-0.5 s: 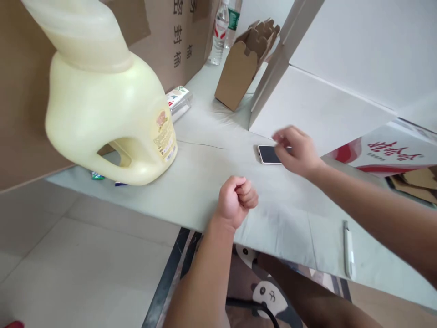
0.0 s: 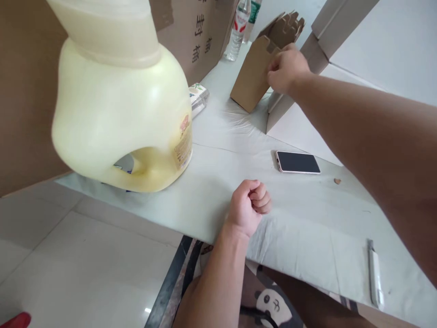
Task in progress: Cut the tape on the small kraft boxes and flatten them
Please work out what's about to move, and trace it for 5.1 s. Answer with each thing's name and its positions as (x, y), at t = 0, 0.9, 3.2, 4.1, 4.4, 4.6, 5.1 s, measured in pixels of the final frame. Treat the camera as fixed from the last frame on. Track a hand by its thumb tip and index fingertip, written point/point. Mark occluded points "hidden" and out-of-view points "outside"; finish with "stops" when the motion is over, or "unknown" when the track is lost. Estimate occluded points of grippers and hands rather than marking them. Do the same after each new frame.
small kraft cardboard box: (289, 104) outside (337, 200) (371, 240) (424, 266) (400, 263) (369, 247)
left hand: (262, 183)/(245, 201) (340, 223)/(336, 199) (293, 204)/(289, 209) (329, 221)/(314, 218) (334, 234)/(309, 200) (385, 272)/(411, 255) (364, 259)/(378, 245)

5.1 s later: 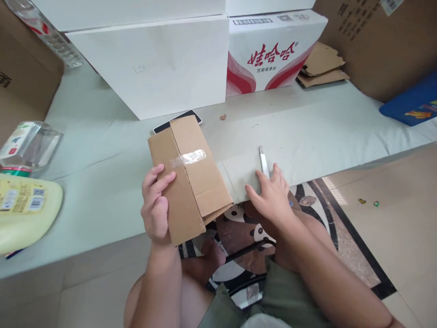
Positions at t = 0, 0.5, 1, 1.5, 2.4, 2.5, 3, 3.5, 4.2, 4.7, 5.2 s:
small kraft cardboard box: (190, 178) (194, 177) (193, 176) (194, 175) (191, 177) (192, 178) (186, 182) (185, 180) (187, 179) (188, 179) (194, 159)
white utility knife: (264, 163) (233, 171) hidden hidden (258, 169) (275, 163) (211, 188) (242, 200) (234, 181) (284, 228) (266, 174)
left hand: (159, 196)/(172, 178) (167, 196)/(180, 176) (167, 196)/(184, 172) (168, 195)/(183, 170) (168, 196)/(183, 174) (171, 195)/(186, 173) (167, 201)/(180, 177) (173, 197)/(188, 176) (174, 196)/(190, 176) (168, 198)/(186, 177) (150, 181)/(166, 167)
right hand: (246, 185)/(252, 173) (236, 195)/(226, 184) (235, 192)/(227, 187) (235, 192)/(226, 185) (270, 184)/(262, 176) (283, 185)/(281, 177) (164, 212)/(206, 196) (191, 176)/(194, 184) (200, 172)/(198, 167) (236, 195)/(246, 205) (267, 176)/(258, 162)

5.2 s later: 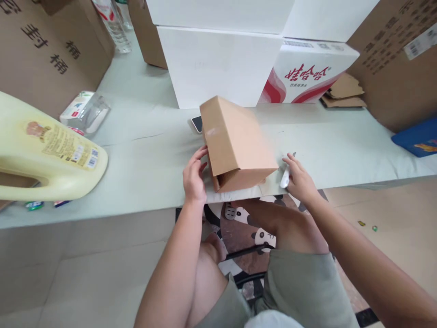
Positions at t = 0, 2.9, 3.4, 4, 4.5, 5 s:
small kraft cardboard box: (236, 146) (257, 229) (256, 224) (259, 182) (417, 141) (350, 84)
white utility knife: (286, 175) (291, 163) stops
right hand: (288, 176)/(281, 162) (316, 205)/(307, 193) (328, 196)/(306, 194) (375, 218)/(326, 215) (436, 170)/(433, 181) unknown

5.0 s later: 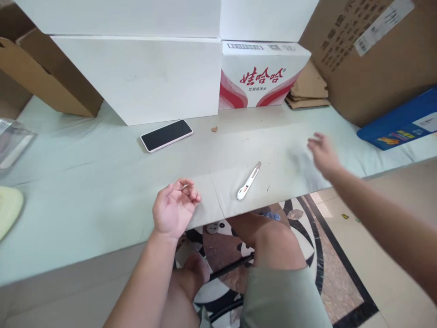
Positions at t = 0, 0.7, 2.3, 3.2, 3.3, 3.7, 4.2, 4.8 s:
small kraft cardboard box: (51, 77) (51, 77) (207, 206) (188, 203) (187, 204) (187, 201) (202, 200) (212, 202)
left hand: (175, 183)/(190, 185) (106, 192)/(128, 195) (48, 232)/(101, 192) (132, 219)/(126, 193) (132, 220)/(126, 192) (141, 217)/(131, 195) (158, 218)/(152, 214) (198, 230)/(198, 204)

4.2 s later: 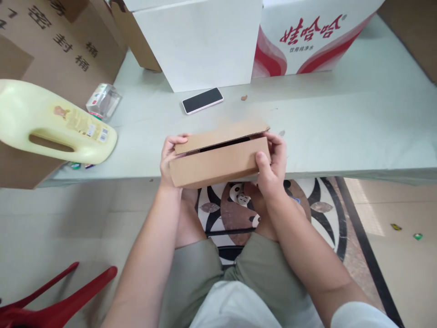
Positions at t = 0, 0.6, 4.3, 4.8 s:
small kraft cardboard box: (220, 157) (237, 154) (243, 156) (243, 156)
left hand: (185, 148)/(181, 145) (209, 160)/(212, 145) (226, 187)/(233, 149) (223, 187)/(232, 149)
right hand: (258, 155)/(261, 138) (271, 157)/(263, 142) unknown

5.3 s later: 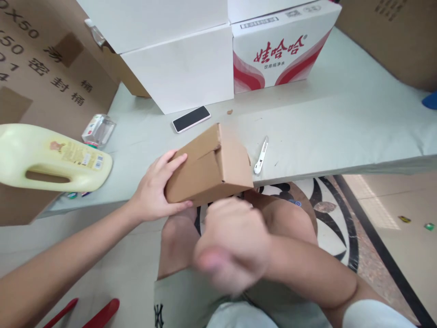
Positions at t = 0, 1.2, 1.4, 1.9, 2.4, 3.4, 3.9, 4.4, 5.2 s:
small kraft cardboard box: (210, 167) (204, 144) (195, 145) (194, 146) (196, 146) (199, 143) (197, 144) (203, 144) (205, 145)
white utility knife: (261, 156) (261, 156) (261, 156) (257, 153) (243, 144) (237, 185) (239, 183) (246, 187) (245, 185)
left hand: (194, 202)/(189, 156) (191, 163)/(179, 144) (184, 173)/(195, 151) (177, 177)/(191, 157) (186, 176)/(196, 157) (191, 175)/(202, 156) (192, 174)/(203, 155) (194, 175)/(207, 156) (196, 176)/(208, 156)
right hand: (173, 255)/(181, 252) (227, 158)/(225, 140) (225, 158)/(219, 144) (254, 166)/(260, 151) (249, 161)/(249, 152) (238, 193)/(230, 187) (238, 190)/(236, 185) (247, 200)/(237, 188) (244, 195)/(236, 186)

